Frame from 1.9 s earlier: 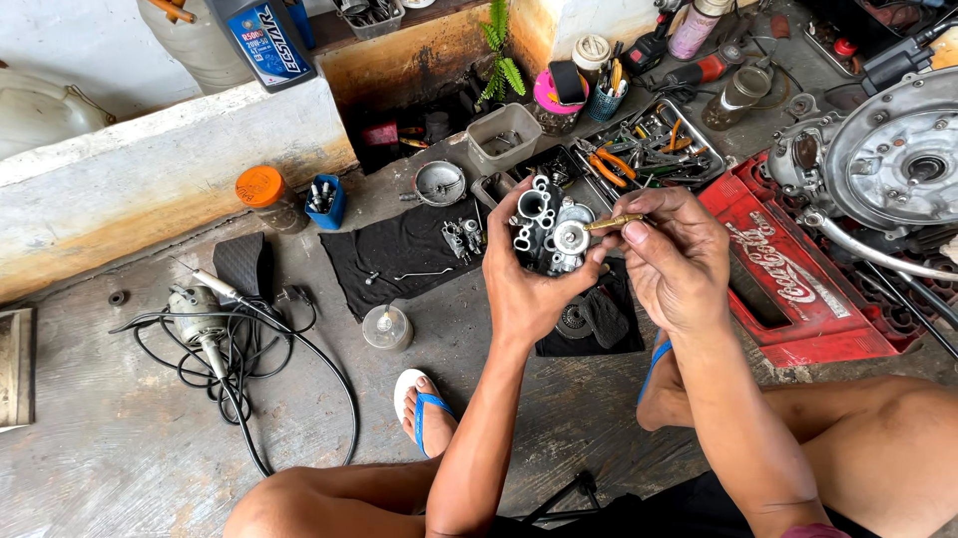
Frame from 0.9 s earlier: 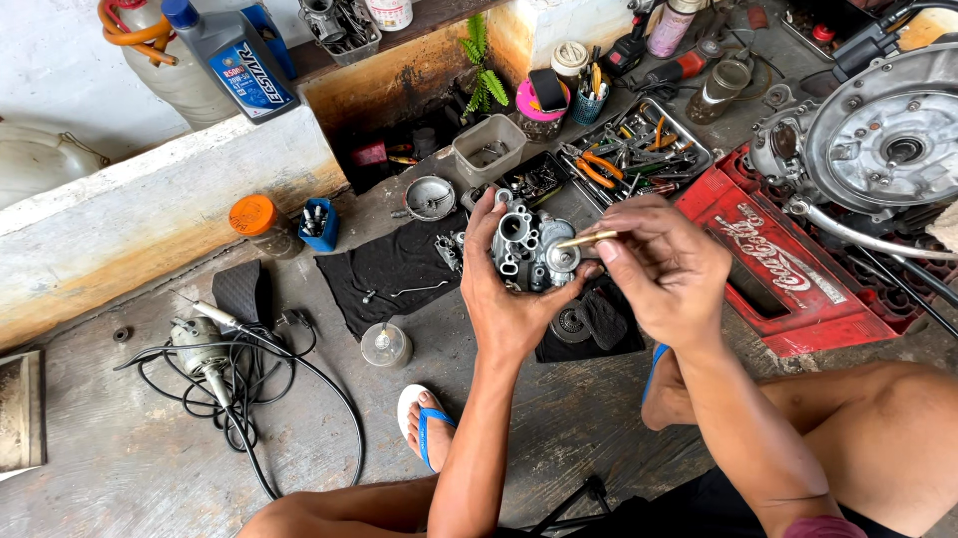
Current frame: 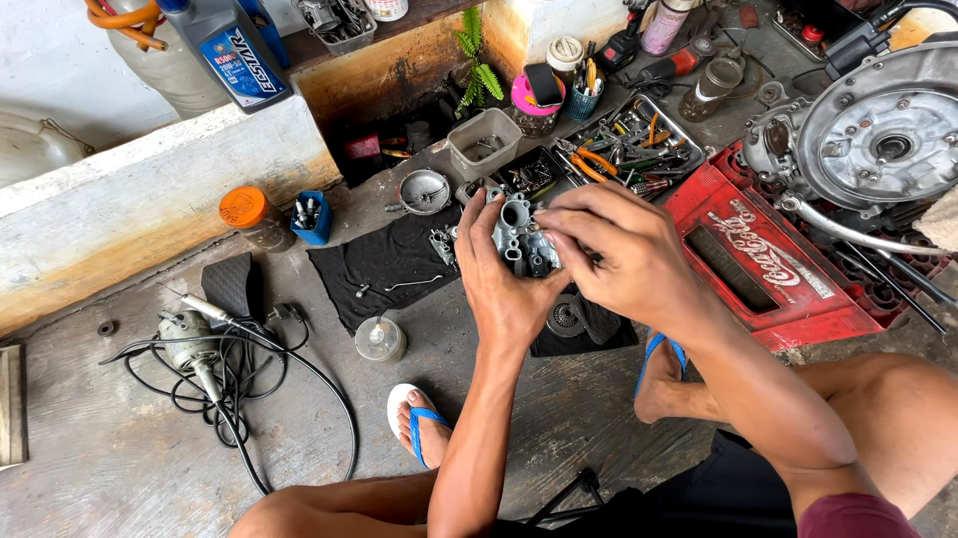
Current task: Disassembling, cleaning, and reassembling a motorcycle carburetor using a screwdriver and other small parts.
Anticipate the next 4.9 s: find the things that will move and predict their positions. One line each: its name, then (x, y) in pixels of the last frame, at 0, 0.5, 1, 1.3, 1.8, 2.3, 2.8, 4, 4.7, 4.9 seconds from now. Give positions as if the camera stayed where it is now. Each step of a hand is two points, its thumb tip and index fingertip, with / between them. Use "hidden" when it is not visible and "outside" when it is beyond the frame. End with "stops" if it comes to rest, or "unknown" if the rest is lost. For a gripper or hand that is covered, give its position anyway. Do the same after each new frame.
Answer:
silver carburetor body: (525, 239) (502, 230) (492, 228) (474, 228) (418, 251) (419, 254) (466, 230) (506, 251) stops
yellow and black screwdriver: hidden hidden hidden hidden (481, 224) (484, 220) (597, 127) (563, 271) (540, 242) (524, 219)
left hand: (571, 248)/(504, 198) (532, 236)/(481, 199) (520, 239)/(473, 202) (497, 232)/(455, 200) (456, 245)/(393, 238) (457, 253)/(395, 238) (507, 250)/(440, 201) (539, 274)/(494, 200) (539, 273)/(490, 195) (538, 269)/(487, 197)
right hand: (552, 222)/(541, 219) (528, 227)/(518, 222) (509, 233)/(513, 224) (490, 227)/(503, 216) (525, 256)/(522, 254) (484, 267)/(494, 250) (646, 155)/(655, 135) (648, 275)/(635, 232) (545, 257)/(580, 206) (544, 213)/(551, 168)

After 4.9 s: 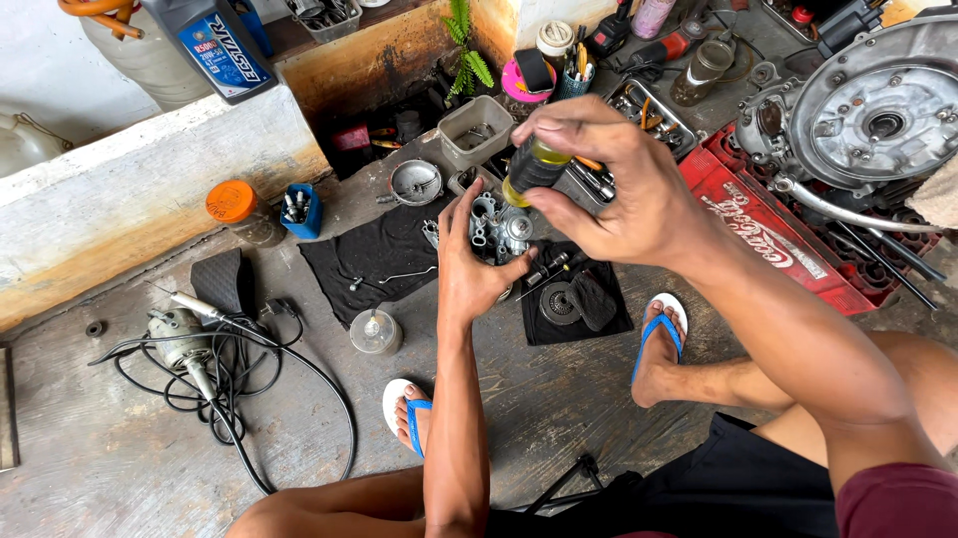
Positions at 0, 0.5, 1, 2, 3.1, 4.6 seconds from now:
silver carburetor body: (498, 230) (494, 230) (492, 229) (497, 163) (484, 196) (478, 201)
yellow and black screwdriver: (527, 179) (494, 182) (516, 197) (740, 73) (481, 79) (501, 91)
left hand: (535, 253)/(481, 180) (524, 249)/(480, 191) (528, 251)/(478, 182) (544, 187)/(481, 124) (523, 218)/(468, 150) (517, 227)/(465, 159)
right hand: (542, 190)/(549, 138) (501, 211)/(534, 157) (517, 229)/(540, 191) (587, 118)/(632, 61) (496, 158)/(489, 97) (490, 185)/(517, 138)

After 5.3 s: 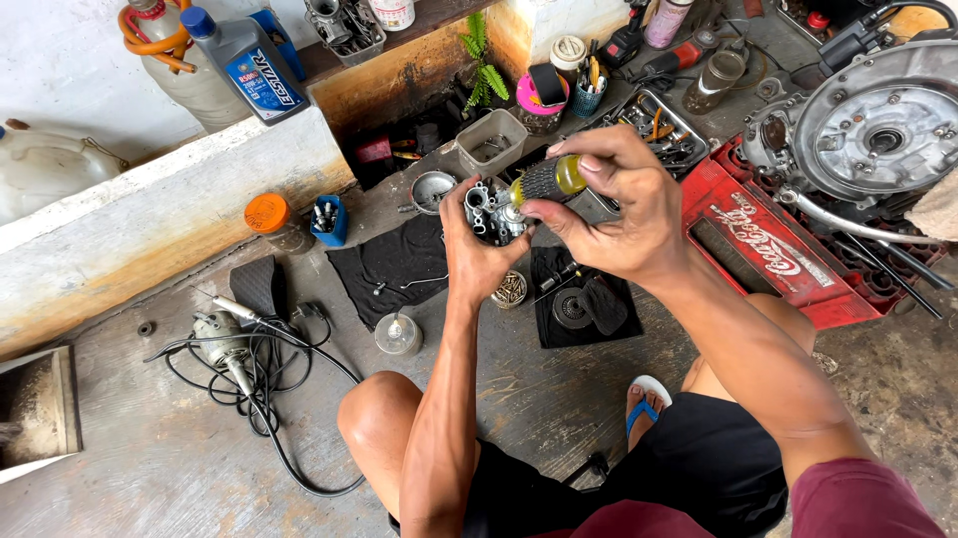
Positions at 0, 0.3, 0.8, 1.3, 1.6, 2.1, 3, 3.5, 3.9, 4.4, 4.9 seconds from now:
silver carburetor body: (495, 212) (498, 216) (498, 213) (500, 213) (498, 214) (502, 214) (496, 219) (463, 220) (421, 237) (416, 264) (418, 252)
yellow and black screwdriver: (534, 185) (528, 193) (527, 181) (530, 189) (527, 190) (534, 191) (538, 200) (573, 166) (536, 177) (509, 242) (492, 239)
left hand: (533, 234)/(478, 177) (538, 237)/(485, 178) (535, 236)/(481, 174) (536, 237)/(481, 174) (536, 238)/(481, 173) (531, 239)/(482, 178) (525, 241)/(478, 186) (497, 244)/(446, 194) (455, 241)/(398, 221) (440, 262)/(403, 261) (439, 255)/(403, 255)
right hand: (533, 204)/(583, 177) (525, 210)/(554, 175) (527, 192)/(567, 157) (531, 206)/(568, 169) (531, 202)/(571, 163) (551, 204)/(579, 164) (544, 215)/(589, 185) (586, 166)/(638, 113) (561, 168)/(587, 152) (522, 247)/(532, 245) (503, 259)/(511, 254)

